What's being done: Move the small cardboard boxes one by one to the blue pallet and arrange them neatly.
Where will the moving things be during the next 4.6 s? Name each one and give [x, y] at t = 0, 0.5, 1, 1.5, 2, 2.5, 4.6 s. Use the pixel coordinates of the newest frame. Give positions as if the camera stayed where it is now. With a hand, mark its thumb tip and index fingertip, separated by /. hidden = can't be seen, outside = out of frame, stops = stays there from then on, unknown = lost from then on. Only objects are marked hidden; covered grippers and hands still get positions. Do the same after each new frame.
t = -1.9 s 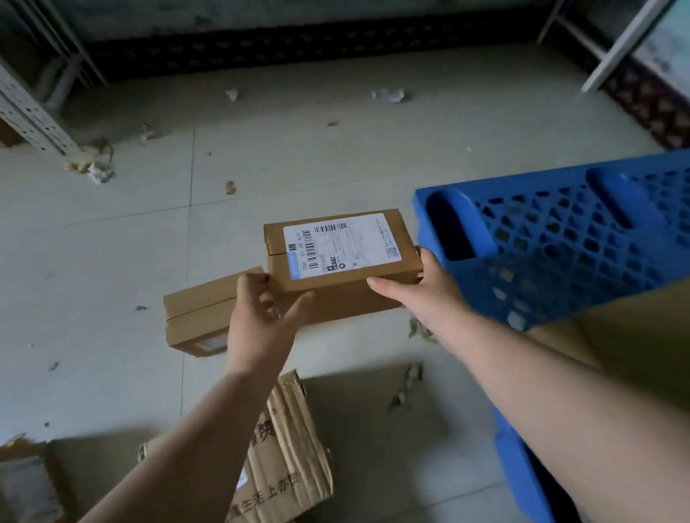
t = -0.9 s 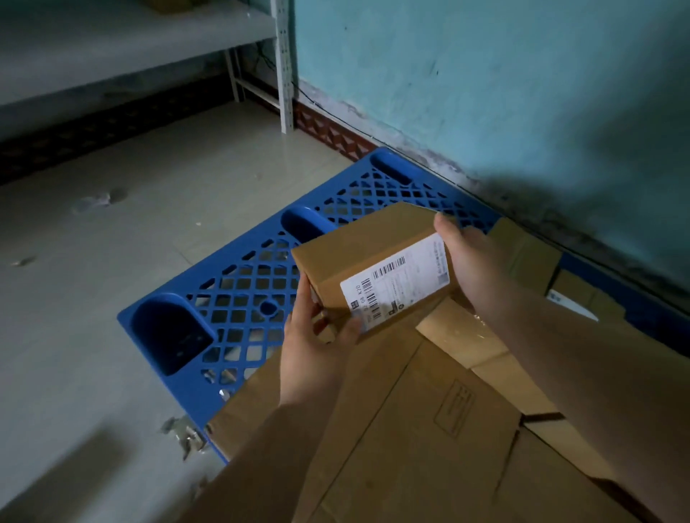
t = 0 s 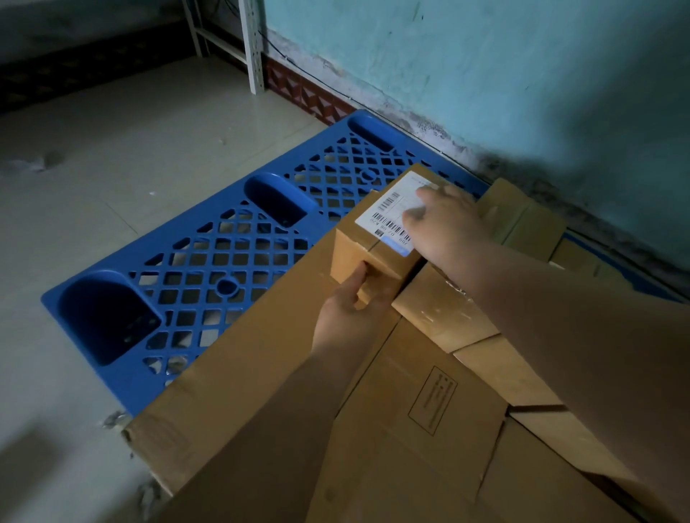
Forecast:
left hand: [389, 282]/[365, 257] [176, 389]/[146, 354] outside outside unknown
right hand: [413, 208]/[422, 188] [198, 330]/[195, 285] outside outside outside unknown

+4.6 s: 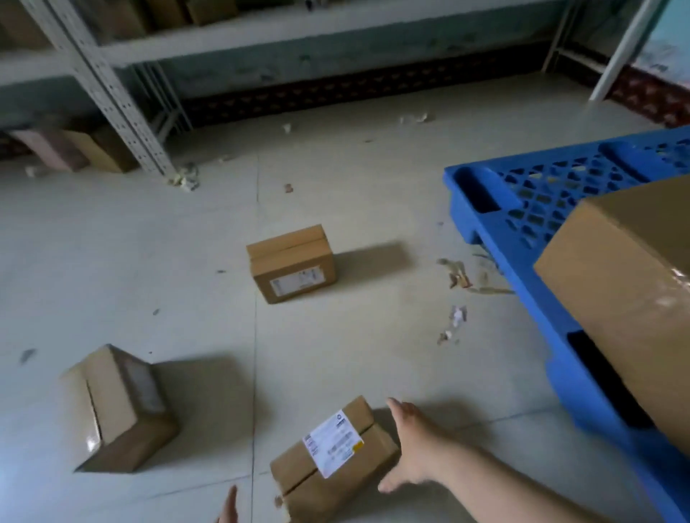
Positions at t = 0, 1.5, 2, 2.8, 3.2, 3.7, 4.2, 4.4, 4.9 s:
small cardboard box with yellow-cornered label: [332, 458] outside outside hidden hidden hidden hidden hidden outside
taped cardboard box with center seam and side label: [116, 410] [116, 410] [116, 410] [116, 410] [116, 410] [114, 380] [151, 87] outside hidden
right hand: [375, 487]/[389, 391] outside outside [244, 268]/[264, 210] [97, 385]/[144, 340] [79, 435]/[134, 388] [120, 90]/[187, 74] outside unknown

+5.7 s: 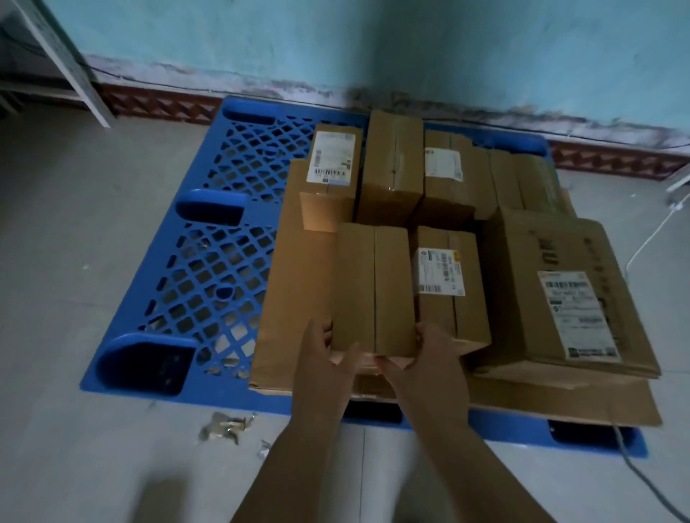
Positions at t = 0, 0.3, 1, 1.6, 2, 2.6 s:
taped cardboard box with center seam and side label: [374, 293] [390, 284] hidden hidden hidden [386, 292]
small brown box with center seam and side label: outside outside outside outside outside [250, 295]
left hand: [360, 341]/[342, 321] [368, 330]/[351, 303] outside outside outside [250, 378]/[213, 403]
right hand: [370, 354]/[400, 328] [391, 343]/[428, 321] outside outside outside [273, 235]/[284, 209]

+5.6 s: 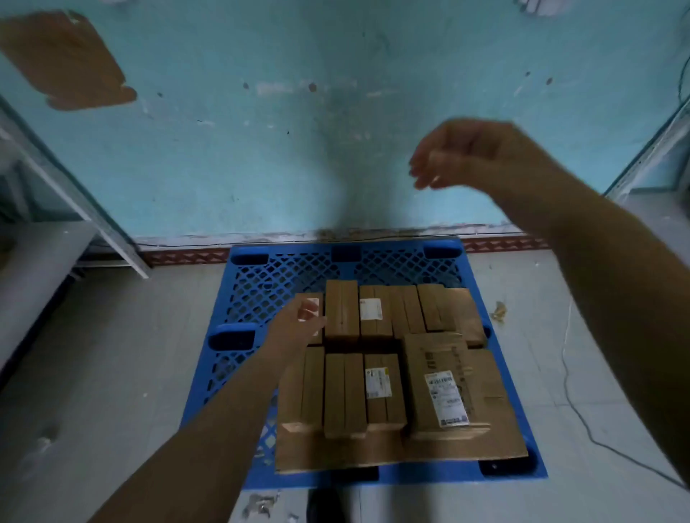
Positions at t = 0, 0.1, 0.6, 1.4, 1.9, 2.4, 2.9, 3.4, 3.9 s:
tall plain cardboard box with clear tape: [342, 310] [342, 310] [342, 308] [346, 326] [347, 327] [343, 323] stops

